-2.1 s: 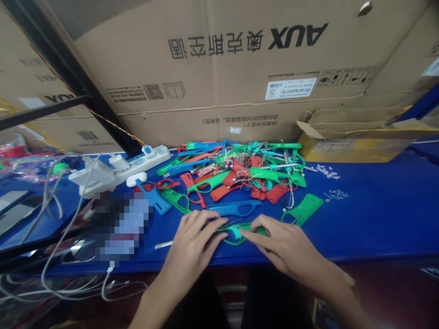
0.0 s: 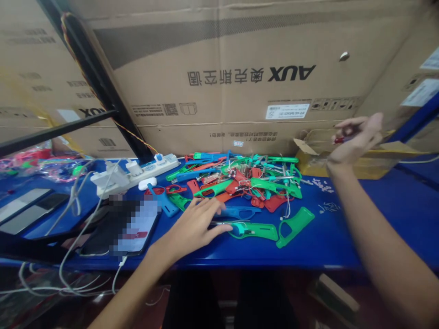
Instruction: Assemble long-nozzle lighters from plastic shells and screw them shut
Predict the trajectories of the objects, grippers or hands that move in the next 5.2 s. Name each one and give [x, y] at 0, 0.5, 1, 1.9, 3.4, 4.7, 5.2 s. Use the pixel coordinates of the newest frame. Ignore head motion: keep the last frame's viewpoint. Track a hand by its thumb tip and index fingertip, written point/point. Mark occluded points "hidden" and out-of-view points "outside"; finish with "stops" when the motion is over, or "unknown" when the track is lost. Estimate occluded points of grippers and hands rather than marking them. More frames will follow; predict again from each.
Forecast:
clear lighter fuel tank: hidden [213, 177] [209, 174] [235, 178] [240, 185] [274, 194] [284, 227]
small dark-handled screwdriver: [344, 134] [329, 159] [320, 173] [269, 174] [266, 178] [295, 209] [303, 247]
left hand: [229, 225]/[224, 216] [215, 182]/[210, 183] [206, 173]/[206, 179] [234, 183]/[236, 180] [240, 188]/[242, 183] [247, 215]/[240, 215] [246, 226]/[237, 225]
right hand: [379, 116]/[341, 127] [314, 173]/[317, 177] [304, 177]/[305, 177] [250, 174]/[246, 178] [244, 183]/[249, 189] [277, 200]/[270, 193] [292, 236]/[285, 226]

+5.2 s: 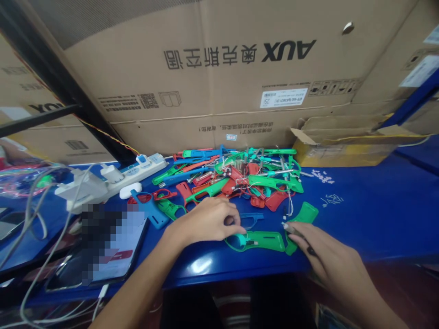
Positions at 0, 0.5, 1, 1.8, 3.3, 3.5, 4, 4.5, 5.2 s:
green lighter body with long metal nozzle: [243, 240] [240, 245] [236, 247] [233, 244] [235, 243] [235, 243] [235, 243] [234, 241] [227, 242]
clear lighter fuel tank: [289, 228] [263, 246] [250, 242] [243, 237] [243, 238] [242, 238] [242, 239] [243, 242] [247, 240]
small dark-handled screwdriver: [311, 249] [287, 264] [271, 253] hidden hidden hidden hidden hidden [268, 248]
left hand: [246, 231]/[237, 230] [238, 235]/[234, 235] [231, 234]/[231, 237] [232, 243]/[236, 245] [230, 243]/[235, 244] [232, 243]/[235, 246] [232, 245]/[237, 248] [229, 244]/[236, 249] [204, 242]/[210, 239]
right hand: [299, 238]/[289, 227] [274, 251]/[264, 240] [259, 247]/[252, 240] [252, 240]/[244, 234] [253, 245]/[244, 236] [253, 246]/[243, 237] [253, 247]/[242, 240] [251, 251]/[242, 242] [250, 245]/[244, 239]

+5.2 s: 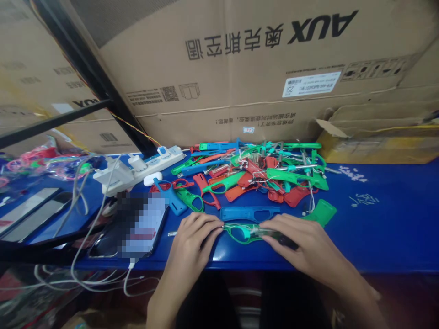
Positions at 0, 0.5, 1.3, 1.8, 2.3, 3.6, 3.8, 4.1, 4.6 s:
green plastic cover shell: [319, 216] [319, 216] [319, 216] [319, 216] [319, 216] [319, 216] [319, 216] [319, 216] [360, 298]
left hand: [220, 230]/[226, 228] [223, 229]/[229, 230] [217, 231]/[234, 226] [216, 232]/[237, 226] [220, 234]/[238, 227] [218, 236]/[234, 227] [221, 234]/[229, 228] [222, 234]/[226, 218] [211, 228]/[220, 216]
right hand: [267, 238]/[261, 231] [265, 237]/[259, 232] [275, 231]/[255, 226] [280, 233]/[258, 227] [262, 235]/[254, 225] [246, 242]/[248, 229] [306, 249]/[285, 237] [386, 306]/[379, 263] [384, 294]/[339, 272]

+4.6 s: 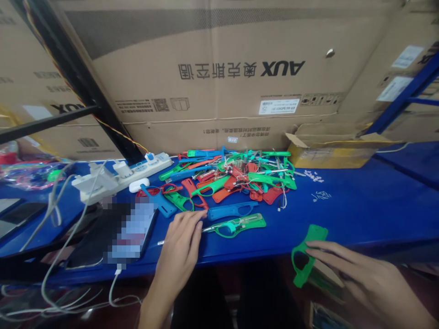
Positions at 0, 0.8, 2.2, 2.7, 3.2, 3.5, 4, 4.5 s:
green plastic cover shell: [308, 254] [232, 252] [233, 218] stops
small dark-handled screwdriver: hidden hidden [279, 231] [274, 231] [272, 230] stops
left hand: [200, 226]/[208, 215] [216, 252]/[225, 247] [211, 231]/[216, 223] [209, 231]/[214, 226] [209, 231]/[212, 227] [210, 230]/[212, 227] [210, 231]/[212, 228] [210, 231]/[212, 232]
right hand: [332, 262]/[304, 251] [266, 232]/[255, 219] [260, 226]/[252, 215] [256, 228]/[249, 217] [255, 225]/[247, 215] [254, 226]/[247, 216] [255, 223]/[246, 215] [252, 227]/[246, 218]

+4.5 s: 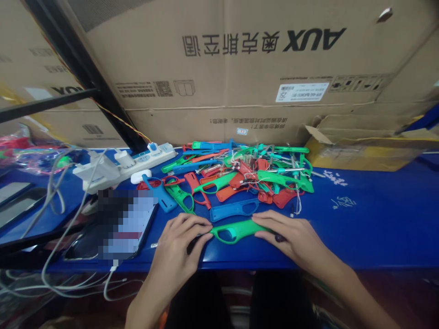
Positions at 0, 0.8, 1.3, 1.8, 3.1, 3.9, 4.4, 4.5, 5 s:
green lighter body with long metal nozzle: [230, 233] [237, 257] [235, 271] [252, 309] [215, 223] [212, 217] [201, 217] [200, 217] [195, 214]
green plastic cover shell: [239, 229] [249, 261] [246, 293] [250, 328] [217, 243] [214, 235] [204, 232] [203, 232] [199, 228]
small dark-handled screwdriver: [280, 239] [300, 297] outside [300, 255] hidden hidden hidden hidden hidden
tiny metal screw: hidden hidden hidden hidden hidden [325, 195] [215, 246] [213, 244] [205, 249]
left hand: [210, 234]/[213, 235] [207, 244]/[218, 241] [228, 261]/[256, 277] [270, 305]/[271, 327] [222, 214]/[227, 206] [218, 205]/[221, 205] [204, 204]/[208, 205] [203, 203]/[207, 204] [194, 201]/[199, 202]
right hand: [258, 234]/[252, 222] [291, 276]/[271, 254] outside/[247, 314] [261, 240]/[242, 235] [344, 212]/[342, 211] [323, 194]/[325, 200] [218, 242]/[215, 249] [217, 243]/[213, 249] [208, 250]/[207, 252]

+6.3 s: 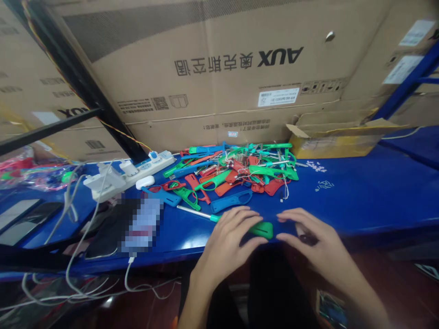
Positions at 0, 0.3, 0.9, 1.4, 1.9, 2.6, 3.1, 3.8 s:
small dark-handled screwdriver: [303, 235] [308, 191] [297, 196] [285, 198] [274, 211] [277, 208] [283, 209] [282, 213]
left hand: [266, 240]/[269, 220] [262, 236]/[273, 228] [260, 233]/[272, 227] [260, 233]/[271, 227] [261, 234]/[269, 227] stops
right hand: [280, 234]/[278, 218] [299, 189]/[311, 171] [290, 195]/[297, 186] [290, 201]/[289, 184] [281, 203]/[270, 198] [283, 205]/[270, 191] [284, 214]/[276, 195] [287, 212]/[277, 193]

